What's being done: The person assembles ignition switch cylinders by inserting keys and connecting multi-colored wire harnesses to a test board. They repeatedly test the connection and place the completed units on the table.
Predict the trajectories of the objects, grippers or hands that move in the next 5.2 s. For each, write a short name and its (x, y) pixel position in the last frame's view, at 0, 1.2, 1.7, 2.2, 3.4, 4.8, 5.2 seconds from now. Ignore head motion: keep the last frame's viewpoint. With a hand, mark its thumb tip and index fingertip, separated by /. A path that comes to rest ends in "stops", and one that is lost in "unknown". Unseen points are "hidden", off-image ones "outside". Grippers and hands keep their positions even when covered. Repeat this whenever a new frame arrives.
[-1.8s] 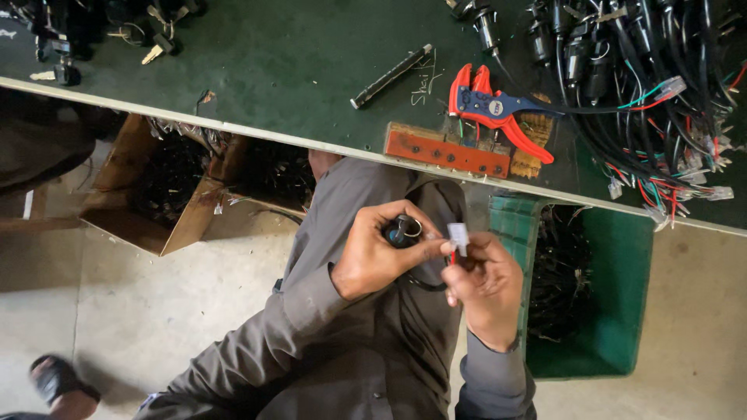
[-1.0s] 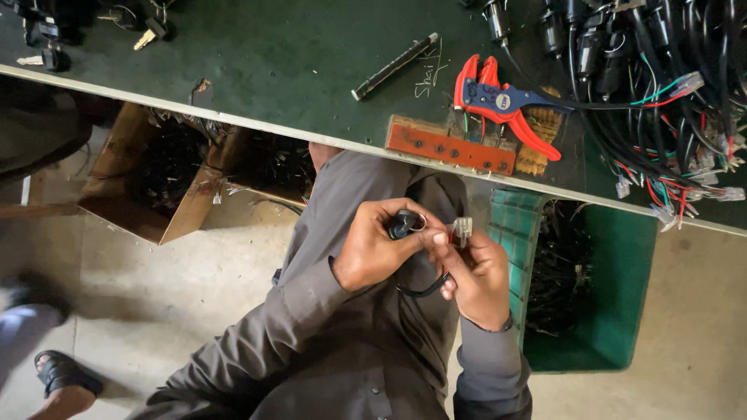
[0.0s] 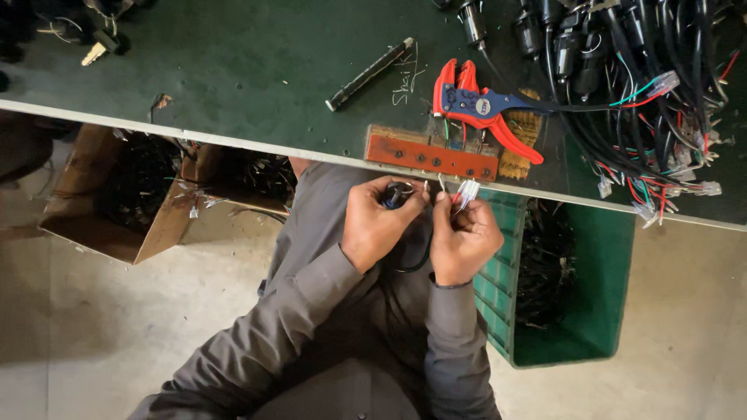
black ignition switch with wire harness: (399, 201) (409, 201) (405, 199) (404, 196) (408, 195) (430, 281) (421, 282)
black-headed key with ring: (398, 191) hidden hidden hidden hidden (455, 284) (440, 290)
left hand: (421, 195)/(422, 191) (437, 190)/(436, 201) (432, 187)/(433, 194) (431, 184)/(431, 195) (434, 183)/(427, 201) (411, 292)/(432, 278) (408, 299)/(417, 281)
right hand: (444, 194)/(452, 200) (457, 192)/(462, 194) (460, 186)/(463, 189) (465, 187)/(452, 196) (454, 192)/(452, 193) (444, 293)/(447, 282) (441, 300)/(449, 284)

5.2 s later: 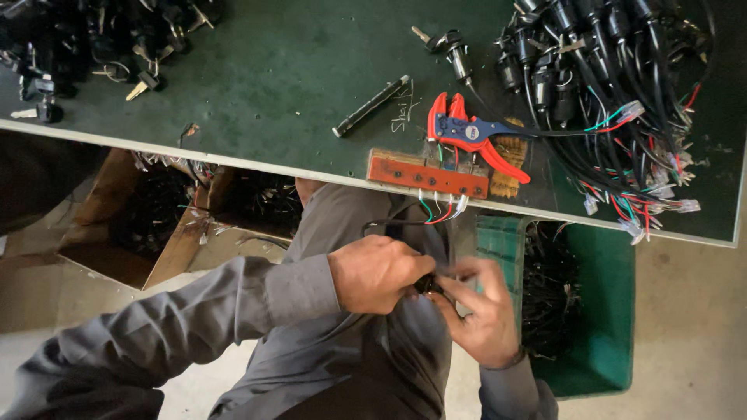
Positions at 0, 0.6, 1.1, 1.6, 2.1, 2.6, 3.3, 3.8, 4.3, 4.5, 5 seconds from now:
black ignition switch with wire harness: (416, 278) (404, 257) (408, 255) (412, 270) (419, 294) (420, 294) (440, 297) hidden hidden hidden hidden
black-headed key with ring: (433, 285) (479, 281) (444, 262) (444, 274) (451, 293) (450, 297) (463, 317) hidden hidden hidden hidden
left hand: (404, 294)/(412, 276) (404, 278)/(424, 247) (406, 270)/(431, 241) (411, 287)/(434, 256) (426, 316)/(451, 280) (423, 316)/(445, 277) (424, 317)/(457, 284) (421, 251)/(420, 211) (248, 23)/outside (254, 40)/(251, 19) (390, 248)/(396, 217)
right hand: (435, 295)/(441, 278) (469, 288)/(478, 275) (453, 268)/(452, 260) (438, 278)/(444, 261) (441, 189)/(437, 189) (443, 190)/(440, 194) (474, 293)/(467, 282) (589, 234)/(581, 227) (592, 189)/(583, 186) (472, 253)/(466, 248) (512, 235)/(485, 234)

